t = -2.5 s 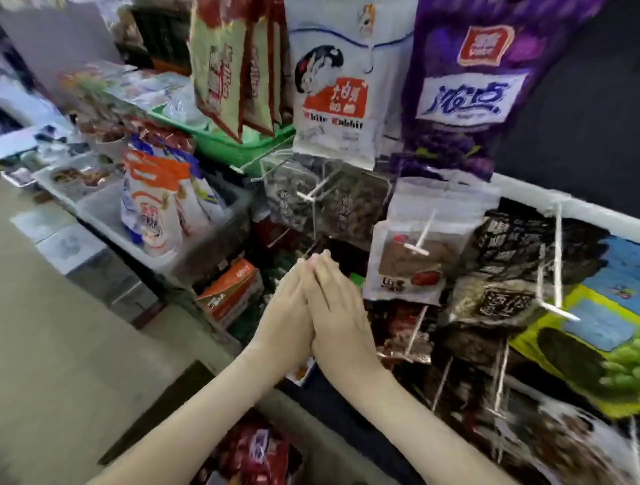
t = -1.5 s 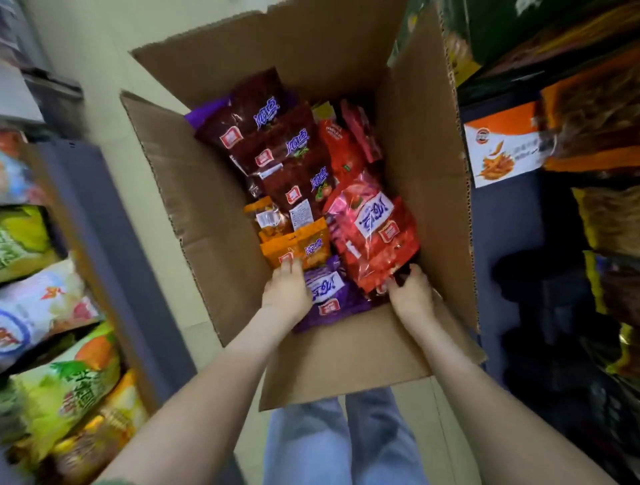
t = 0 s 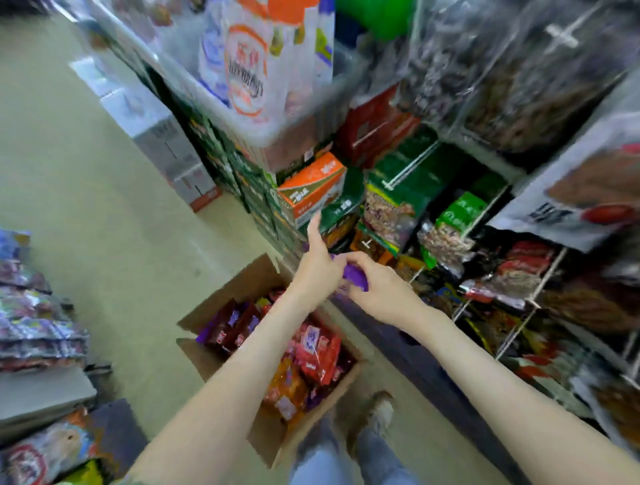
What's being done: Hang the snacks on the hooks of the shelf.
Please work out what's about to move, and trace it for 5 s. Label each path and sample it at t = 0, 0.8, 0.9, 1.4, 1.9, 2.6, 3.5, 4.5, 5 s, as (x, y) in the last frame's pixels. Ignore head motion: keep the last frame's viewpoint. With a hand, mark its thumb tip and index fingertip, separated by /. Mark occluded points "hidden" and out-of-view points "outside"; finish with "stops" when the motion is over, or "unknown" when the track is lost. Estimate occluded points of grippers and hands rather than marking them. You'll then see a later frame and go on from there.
purple grape candy bag: (353, 277) outside outside outside outside outside stops
orange candy bag: (285, 383) (285, 383) (285, 383) (285, 383) (285, 383) (285, 383) (285, 383) (300, 315) (504, 214)

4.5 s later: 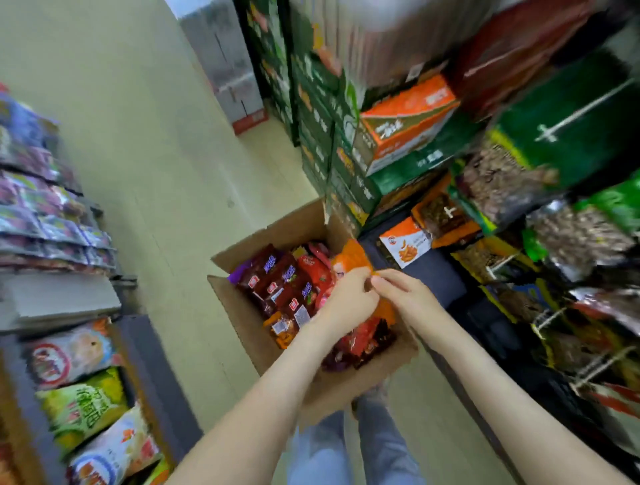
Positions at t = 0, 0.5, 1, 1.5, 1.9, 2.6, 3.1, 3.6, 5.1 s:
orange candy bag: (366, 287) outside hidden hidden hidden hidden hidden hidden hidden
red strawberry candy bag: (357, 337) (357, 337) (357, 337) (357, 337) (357, 337) (357, 337) (357, 337) (357, 337) (385, 343)
left hand: (372, 287)/(372, 292) outside unknown
right hand: (369, 279)/(362, 278) outside unknown

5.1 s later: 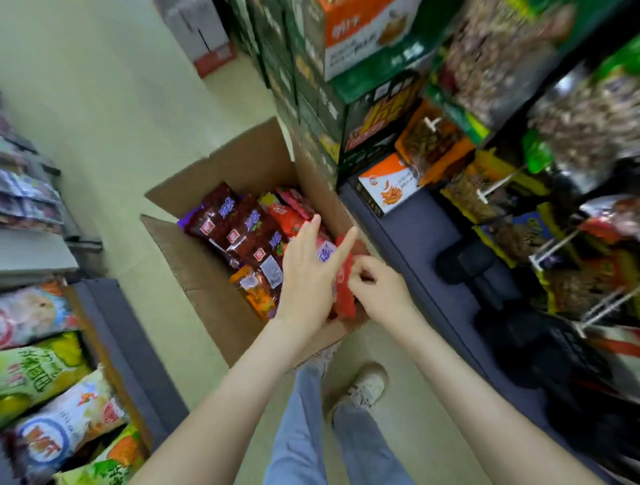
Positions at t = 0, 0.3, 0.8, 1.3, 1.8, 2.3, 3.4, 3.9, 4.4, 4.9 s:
red strawberry candy bag: (345, 280) (487, 232) hidden hidden hidden hidden hidden hidden hidden hidden
left hand: (317, 267)/(347, 231) (433, 155)/(456, 150) unknown
right hand: (352, 279)/(352, 284) (533, 183)/(547, 209) unknown

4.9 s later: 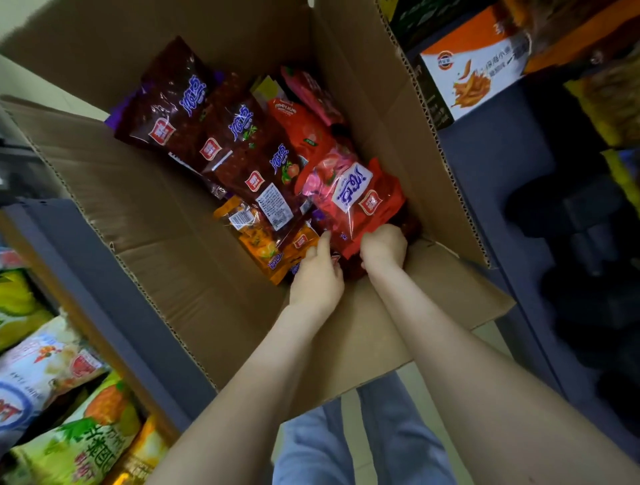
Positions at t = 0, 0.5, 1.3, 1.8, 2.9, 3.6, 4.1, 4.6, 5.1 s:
red strawberry candy bag: (352, 193) (360, 188) (378, 246) hidden hidden hidden hidden hidden hidden
left hand: (335, 259)/(326, 225) (370, 237)/(367, 184) (396, 152)/(408, 22) unknown
right hand: (368, 237)/(360, 241) (382, 205)/(382, 211) (460, 205)/(487, 252) unknown

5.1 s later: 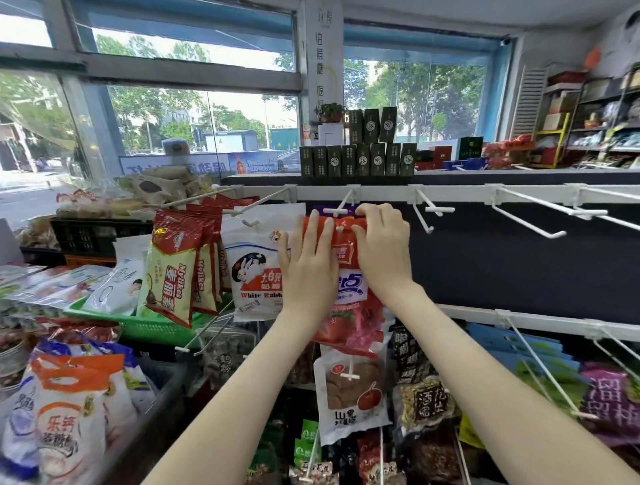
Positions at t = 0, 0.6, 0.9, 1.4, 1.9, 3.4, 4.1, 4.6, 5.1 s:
red strawberry candy bag: (348, 286) (343, 261) (343, 261) (343, 261) (343, 261) (343, 261) hidden hidden hidden
dark brown plum candy bag: hidden hidden hidden outside outside (319, 366) (327, 292) (331, 291) (338, 292)
left hand: (332, 249)/(327, 221) (289, 450)/(284, 417) outside outside outside (313, 291)/(307, 293) (324, 218)/(326, 221) (328, 225)/(324, 209) (329, 267)/(333, 240)
right hand: (358, 225)/(359, 216) (302, 451)/(292, 419) outside outside outside (323, 297)/(322, 298) (341, 218)/(339, 223) (350, 221)/(350, 224) (347, 276)/(352, 247)

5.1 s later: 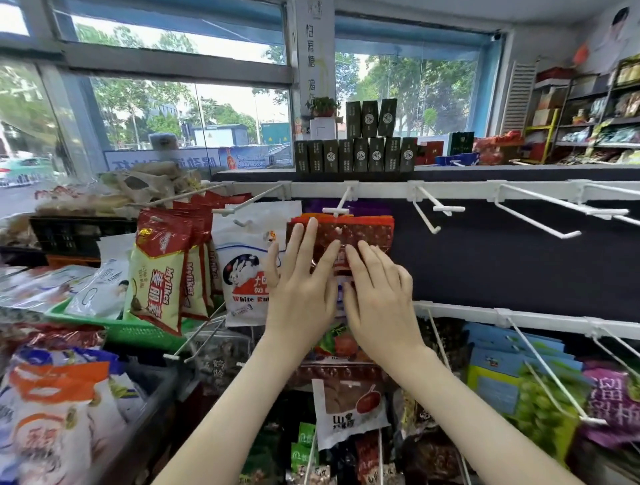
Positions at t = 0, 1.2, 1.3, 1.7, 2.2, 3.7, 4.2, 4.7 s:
red strawberry candy bag: outside outside outside outside outside (442, 349) (431, 297) (434, 302)
left hand: (328, 270)/(332, 241) outside outside outside outside (431, 268)/(430, 267) (418, 218)/(409, 226) (413, 225)/(398, 227)
right hand: (349, 279)/(353, 248) outside outside outside outside (459, 268)/(458, 266) (446, 223)/(444, 225) (444, 231)/(442, 232)

